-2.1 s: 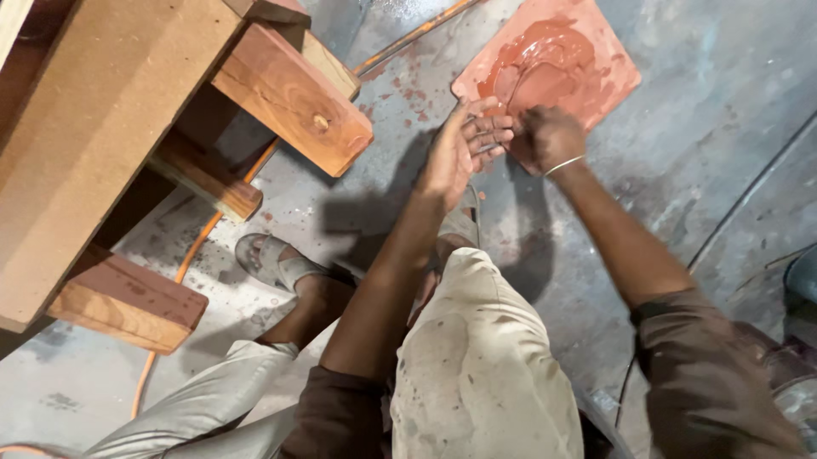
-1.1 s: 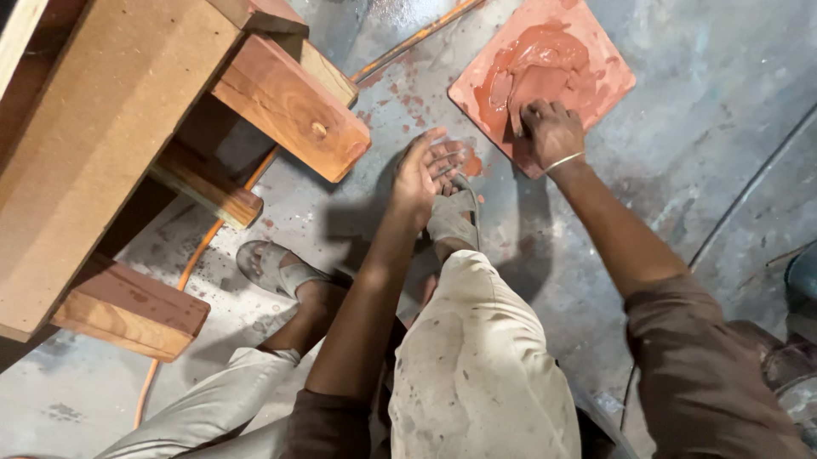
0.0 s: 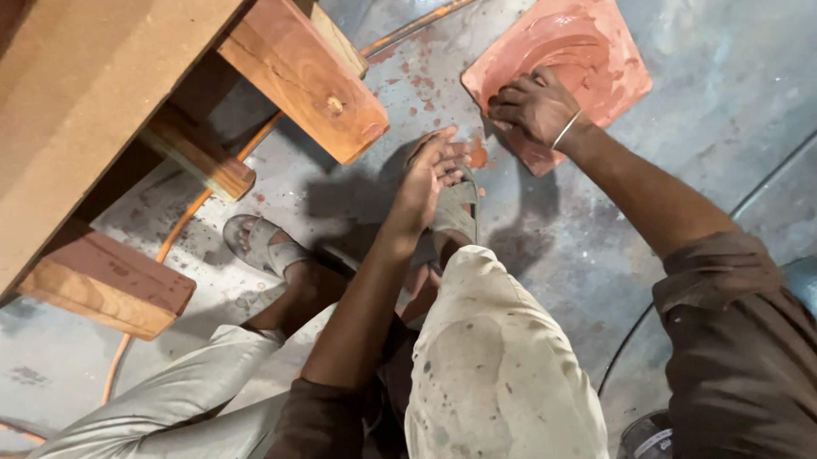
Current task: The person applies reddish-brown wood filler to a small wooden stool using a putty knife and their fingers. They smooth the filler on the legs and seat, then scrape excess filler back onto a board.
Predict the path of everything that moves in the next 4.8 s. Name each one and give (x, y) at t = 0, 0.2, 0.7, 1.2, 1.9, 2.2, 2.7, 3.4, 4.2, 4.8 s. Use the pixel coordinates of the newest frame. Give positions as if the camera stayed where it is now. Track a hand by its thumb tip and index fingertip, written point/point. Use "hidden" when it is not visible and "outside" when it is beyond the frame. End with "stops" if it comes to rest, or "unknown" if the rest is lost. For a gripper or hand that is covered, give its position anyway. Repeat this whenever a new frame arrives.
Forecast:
putty knife with dark grip: (500, 107) (536, 91) (582, 50) (537, 108) (535, 86) (547, 69) (550, 51) (564, 86) (551, 97) (530, 137)
left hand: (440, 137)/(455, 130) (436, 137)/(451, 131) (438, 139)/(451, 130) (457, 154)/(472, 150) (457, 141)/(473, 136) (458, 141)/(473, 136) (450, 147)/(462, 142) (430, 151)/(443, 144) (448, 150)/(461, 141) (447, 156)/(462, 149)
right hand: (511, 120)/(494, 112) (544, 114)/(523, 111) (583, 57)/(581, 52) (552, 94)/(550, 91) (557, 84)/(562, 80) (564, 74)/(565, 71) (570, 35)/(565, 27) (577, 79)/(583, 79) (550, 110)/(555, 106) (541, 141)/(543, 129)

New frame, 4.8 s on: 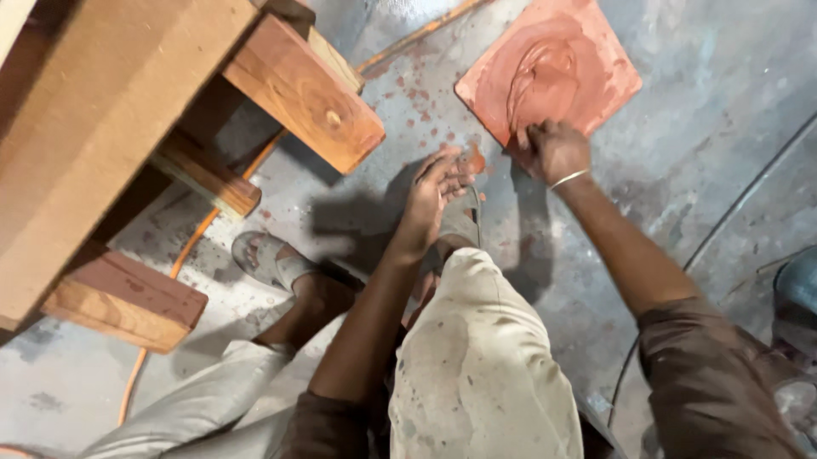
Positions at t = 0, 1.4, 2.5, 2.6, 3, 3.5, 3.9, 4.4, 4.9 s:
putty knife with dark grip: (525, 135) (529, 108) (522, 139) (544, 108) (396, 157) outside (84, 374) (40, 370) (38, 375)
left hand: (443, 158)/(457, 150) (449, 161)/(460, 152) (417, 174)/(430, 160) (399, 176)/(413, 161) (280, 235)/(296, 208) (170, 301)/(180, 258) (147, 311)/(150, 263) (143, 321)/(149, 269) (147, 323)/(146, 269)
right hand: (536, 138)/(536, 126) (536, 120)/(535, 107) (523, 139)/(526, 134) (545, 116)/(544, 111) (446, 192)/(395, 170) outside (131, 357)/(78, 396) (88, 364)/(11, 375) (87, 367)/(8, 384)

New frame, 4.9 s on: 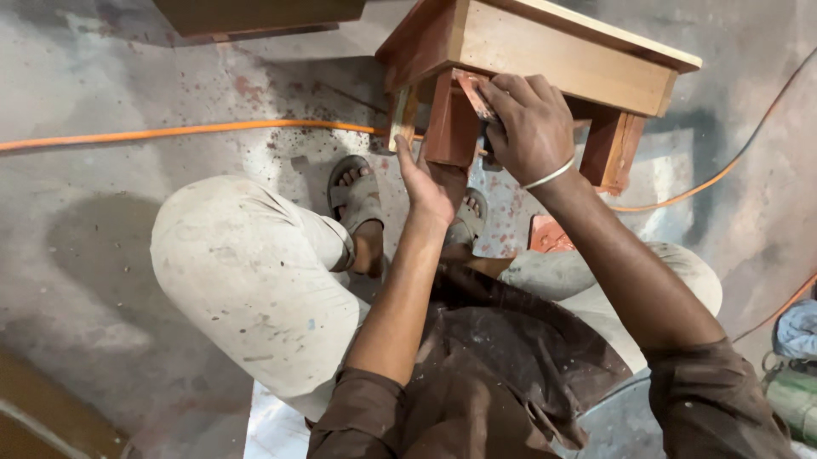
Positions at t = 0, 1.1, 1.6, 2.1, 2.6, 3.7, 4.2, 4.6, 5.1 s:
putty knife with dark grip: (475, 97) (475, 168) (449, 182) (470, 96) (539, 152) (631, 161) (630, 181) (646, 135) (637, 130)
left hand: (395, 137)/(443, 117) (397, 133)/(448, 115) (398, 135)/(450, 120) (395, 139)/(446, 122) (405, 150)/(445, 128) (564, 143)/(571, 152) (573, 148)/(577, 151) stops
right hand: (494, 123)/(482, 84) (498, 177)/(478, 153) (465, 186)/(452, 163) (482, 111)/(471, 80) (538, 159)/(537, 144) (640, 203)/(643, 178) (641, 189)/(629, 174) (658, 152)/(663, 122) (641, 156)/(642, 130)

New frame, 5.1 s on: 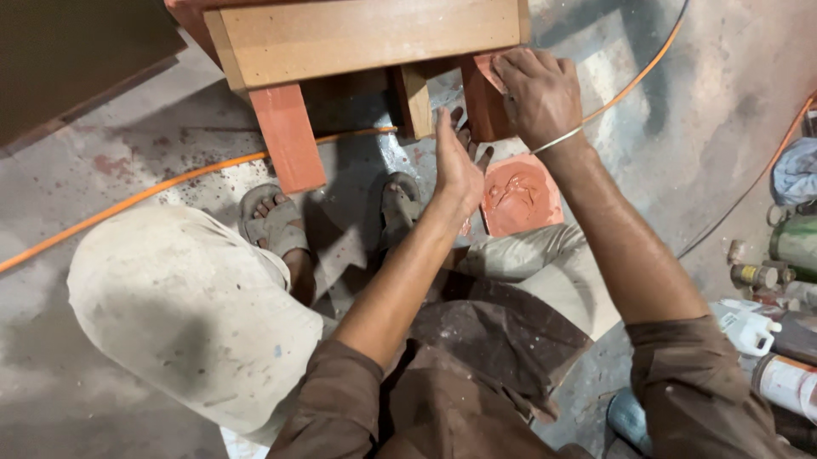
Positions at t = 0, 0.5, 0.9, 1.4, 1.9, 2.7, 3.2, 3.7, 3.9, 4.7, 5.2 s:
putty knife with dark grip: (492, 73) (518, 76) (525, 81) (522, 130) (493, 73) (550, 112) (509, 153) (492, 75) (490, 112) (525, 81) (517, 159)
left hand: (442, 114)/(461, 105) (434, 106)/(450, 112) (439, 110)/(460, 106) (432, 108)/(460, 98) (432, 106)/(463, 99) (436, 105)/(458, 101) (441, 101)/(456, 103) (440, 97)/(452, 99) (435, 101)/(453, 104) (436, 106)/(452, 106) (430, 118)/(449, 113)
right hand: (508, 99)/(496, 71) (533, 99)/(519, 62) (545, 101)/(531, 78) (533, 153)/(515, 122) (512, 84)/(502, 55) (560, 137)/(553, 116) (521, 155)/(510, 135) (510, 80)/(502, 55) (511, 116)/(497, 104) (547, 103)/(533, 81) (529, 179)/(511, 148)

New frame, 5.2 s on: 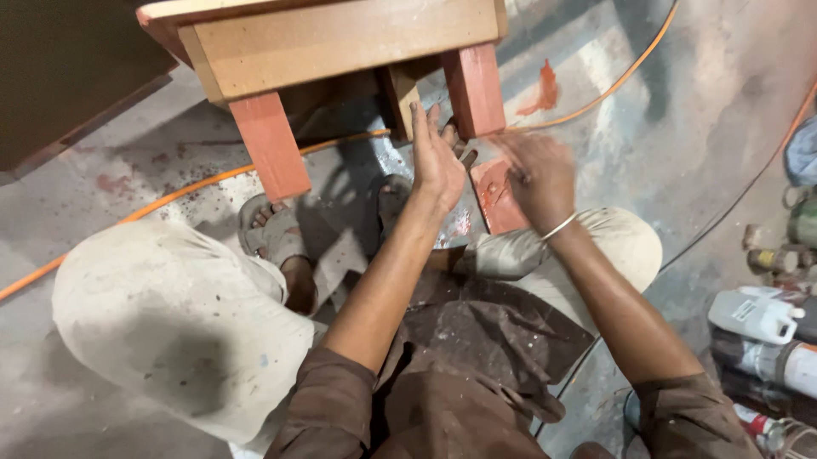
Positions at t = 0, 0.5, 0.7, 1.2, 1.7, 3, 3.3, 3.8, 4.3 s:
putty knife with dark grip: (503, 148) (659, 153) (568, 197) (524, 213) (537, 189) (512, 191) (518, 200) (536, 181) (417, 8)
left hand: (414, 110)/(437, 105) (465, 149)/(476, 144) (478, 158)/(484, 159) (476, 165)/(478, 169) (484, 162)/(484, 166) (483, 178)/(481, 170) (472, 178)/(471, 171) (436, 138)/(442, 134) (212, 87)/(215, 58)
right hand: (516, 167)/(496, 136) (656, 164)/(654, 152) (573, 197)/(570, 197) (522, 211)/(527, 215) (534, 194)/(540, 190) (516, 197)/(517, 199) (511, 216)/(517, 214) (541, 187)/(545, 186) (434, 45)/outside

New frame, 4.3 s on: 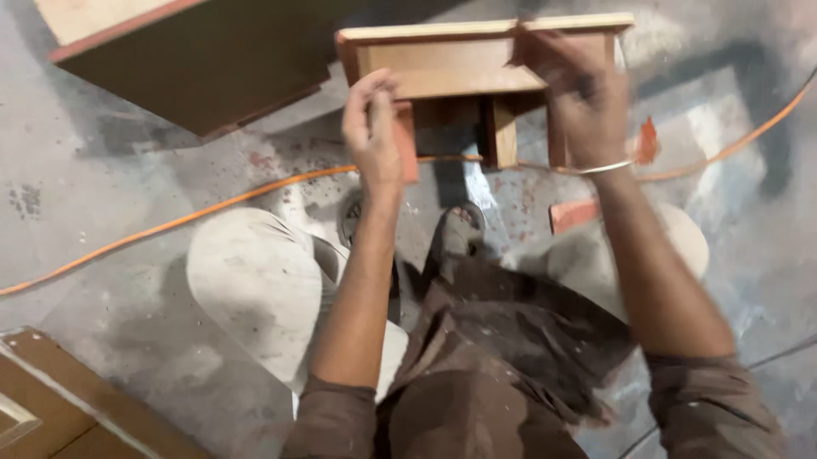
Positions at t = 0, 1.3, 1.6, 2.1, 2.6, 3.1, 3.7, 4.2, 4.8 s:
putty knife with dark grip: (543, 54) (374, 67) (364, 60) (402, 78) (449, 65) (362, 102) (363, 100) (426, 84) (433, 65)
left hand: (380, 92)/(387, 74) (302, 105)/(343, 75) (299, 105)/(337, 74) (296, 115)/(332, 79) (295, 116)/(333, 78) (286, 122)/(326, 80) (289, 123)/(322, 77) (313, 109)/(338, 84) (307, 99)/(331, 79)
right hand: (550, 82)/(544, 47) (392, 86)/(376, 54) (384, 70)/(363, 38) (422, 94)/(397, 64) (461, 87)/(452, 65) (379, 113)/(361, 85) (387, 96)/(369, 91) (444, 105)/(425, 72) (440, 76)/(451, 73)

